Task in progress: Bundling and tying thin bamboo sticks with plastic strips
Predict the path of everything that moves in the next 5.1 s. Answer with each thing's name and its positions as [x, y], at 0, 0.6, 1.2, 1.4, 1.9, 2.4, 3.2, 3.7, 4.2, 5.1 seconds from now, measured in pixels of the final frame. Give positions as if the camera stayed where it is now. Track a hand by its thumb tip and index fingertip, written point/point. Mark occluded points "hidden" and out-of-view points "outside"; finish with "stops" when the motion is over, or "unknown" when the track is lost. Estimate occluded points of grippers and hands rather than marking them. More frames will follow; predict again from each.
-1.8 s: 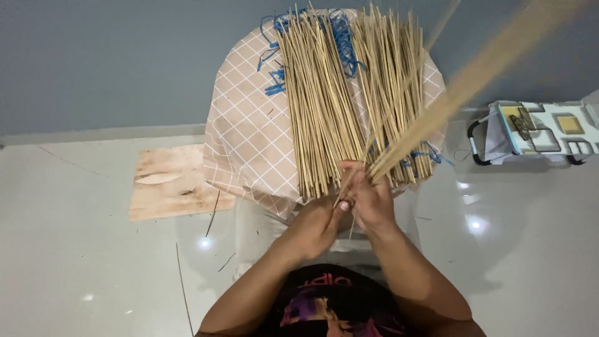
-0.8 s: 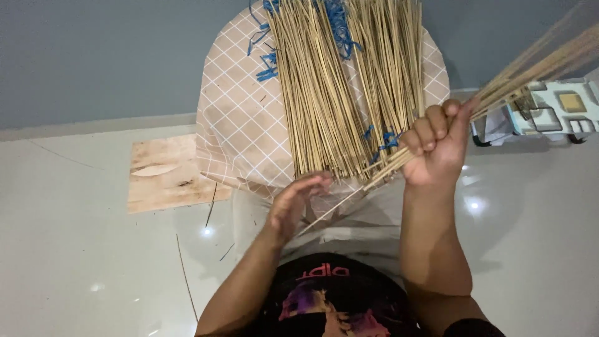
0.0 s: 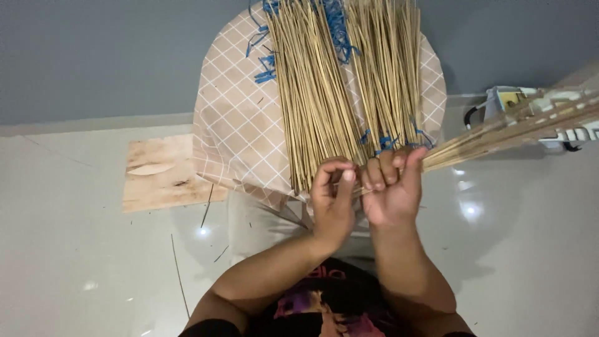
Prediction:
bundle of thin bamboo sticks: [473, 145] [486, 145] [484, 134] [449, 82] [455, 83] [583, 75] [460, 31] [181, 96] [161, 131] [145, 115]
left hand: [349, 170]/[352, 166] [289, 146]/[285, 146] [254, 137]/[256, 139] [323, 170]/[322, 178] [324, 175]/[329, 172] [289, 163]/[289, 155] [315, 160]/[303, 133] [238, 122]/[260, 143] [233, 141]/[255, 169] [229, 139]/[233, 170]
right hand: [429, 153]/[401, 168] [449, 143]/[425, 160] [429, 139]/[407, 151] [372, 140]/[347, 136] [355, 149]/[343, 138] [541, 64]/[533, 74] [426, 71]/[427, 76] [309, 181]/[307, 175] [301, 197]/[303, 180] [311, 156]/[317, 155]

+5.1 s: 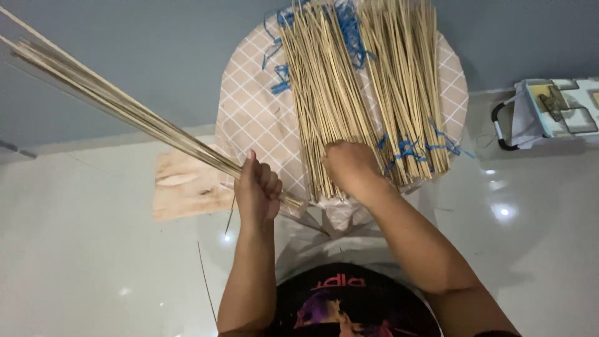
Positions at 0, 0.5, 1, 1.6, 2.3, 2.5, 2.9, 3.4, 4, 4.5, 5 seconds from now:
bundle of thin bamboo sticks: [168, 134] [209, 110] [156, 176] [161, 175] [160, 158] [163, 176] [230, 124] [221, 184] [243, 190] [243, 189] [268, 146]
blue plastic strip: hidden hidden hidden hidden hidden hidden hidden [254, 4] [264, 13] outside [319, 81]
left hand: [247, 152]/[251, 182] [287, 159]/[287, 163] [225, 160]/[252, 182] [241, 172]/[264, 194] [250, 176]/[262, 200] [257, 185]/[272, 212] [328, 210]/[319, 192] [291, 154]/[285, 155] [304, 153]/[293, 158] [304, 146]/[295, 156] [317, 130]/[298, 87]
right hand: [329, 165]/[334, 162] [305, 172]/[304, 173] [288, 202]/[283, 169] [288, 215]/[286, 174] [306, 214]/[305, 220] [311, 218]/[302, 226] [343, 190]/[346, 183] [303, 122]/[309, 121] [276, 9]/[275, 8] outside [333, 86]/[325, 84]

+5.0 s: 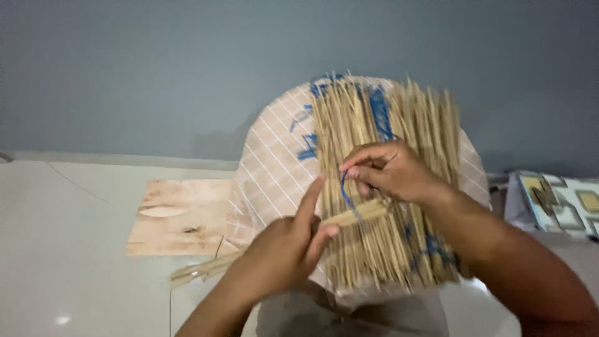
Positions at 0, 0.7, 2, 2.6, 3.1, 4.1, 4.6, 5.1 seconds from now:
bundle of thin bamboo sticks: [281, 241] [286, 284] [335, 194] [367, 209] [365, 208] [355, 220] [366, 225] [364, 227]
blue plastic strip: [345, 190] outside outside [419, 307] [401, 291] [392, 308] [400, 317] [396, 312]
left hand: [335, 232]/[318, 178] [372, 292]/[381, 258] [421, 333]/[434, 319] [389, 292]/[395, 283] [380, 287]/[377, 283] [370, 289]/[361, 274] [373, 298]/[375, 293] [362, 291]/[367, 287]
right hand: [351, 174]/[343, 171] [428, 331]/[415, 315] [403, 309]/[401, 290] [416, 298]/[392, 282] [381, 278]/[390, 261] [378, 287]/[374, 285] [387, 285]/[382, 289] [391, 292]/[385, 291]

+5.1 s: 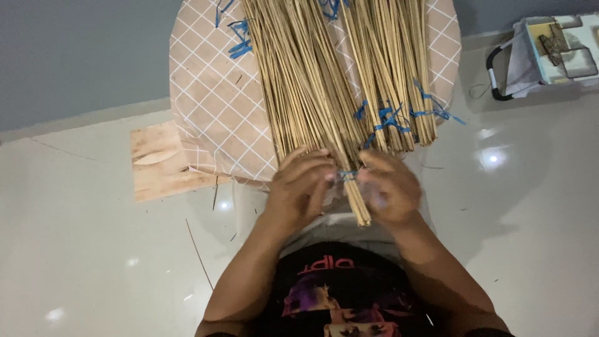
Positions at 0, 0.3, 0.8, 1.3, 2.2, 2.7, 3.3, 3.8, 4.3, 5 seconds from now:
bundle of thin bamboo sticks: [326, 108] [332, 105] [335, 90] [115, 56] [251, 112] [321, 74] [426, 7] [423, 12] [424, 19] [424, 19]
blue plastic strip: [348, 175] [354, 170] [357, 179] [226, 127] [323, 211] [358, 190] [437, 74] [432, 77] stops
bundle of thin bamboo sticks: hidden hidden hidden hidden hidden hidden hidden hidden [269, 79] [217, 60]
left hand: [331, 174]/[336, 169] [318, 170]/[322, 166] [323, 171]/[337, 177] [196, 99]/[201, 100] [283, 146]/[296, 163] [305, 128]/[350, 101] [270, 130]/[272, 120] [282, 128]/[274, 122] [280, 133]/[284, 138] [239, 130]/[257, 138]
right hand: [367, 173]/[361, 173] [389, 168]/[393, 170] [350, 201]/[371, 180] [355, 208]/[364, 175] [367, 224]/[322, 194] [375, 218]/[359, 205] [453, 108]/[447, 82] [462, 106]/[448, 102] [460, 161]/[443, 146] [411, 182]/[398, 166]

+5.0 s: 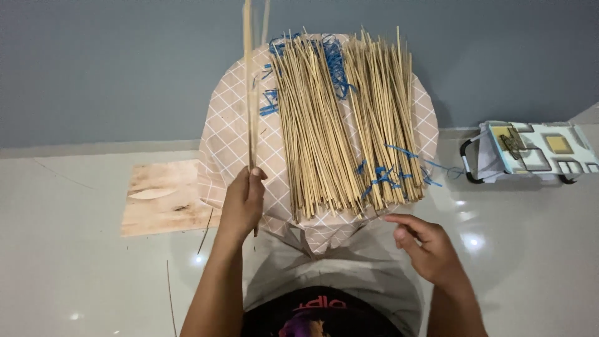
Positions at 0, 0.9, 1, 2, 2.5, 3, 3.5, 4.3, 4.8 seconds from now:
bundle of thin bamboo sticks: [251, 117] [335, 118] [367, 124] [407, 137] [406, 118] [439, 169] [470, 203] [464, 197] [419, 133]
left hand: [257, 172]/[268, 182] [322, 210]/[330, 219] [327, 215]/[333, 222] [323, 210]/[335, 216] [335, 220]/[345, 218] [338, 223]/[343, 216] [285, 168]/[276, 162] [262, 160]/[271, 164] [320, 209]/[324, 223]
right hand: [394, 234]/[384, 220] [376, 192]/[359, 184] [352, 200]/[344, 184] [348, 199]/[345, 194] [339, 206]/[337, 209] [367, 200]/[355, 200] [432, 197]/[413, 199] [405, 201]/[390, 209] [334, 201]/[325, 209]

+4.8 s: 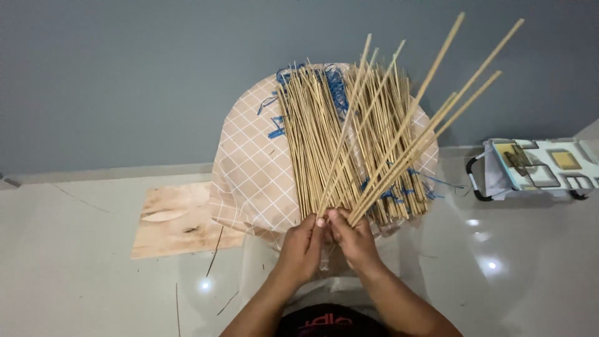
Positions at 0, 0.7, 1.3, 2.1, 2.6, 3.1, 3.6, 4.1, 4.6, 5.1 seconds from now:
bundle of thin bamboo sticks: [412, 150] [412, 156] [419, 161] [493, 197] [478, 126] [477, 122] [529, 169] [406, 144] [409, 148] [490, 167]
left hand: [320, 222]/[325, 235] [320, 220]/[329, 231] [317, 221]/[329, 232] [293, 219]/[308, 208] [290, 193]/[283, 190] [294, 195]/[288, 186] [258, 190]/[267, 191] [320, 222]/[326, 217] [312, 211]/[317, 208] [292, 194]/[292, 194]
right hand: [334, 215]/[325, 223] [341, 213]/[337, 210] [344, 210]/[340, 210] [457, 194]/[442, 195] [457, 120]/[449, 127] [451, 129]/[445, 136] [541, 150]/[528, 159] [334, 208]/[328, 204] [342, 199]/[341, 197] [472, 156]/[461, 159]

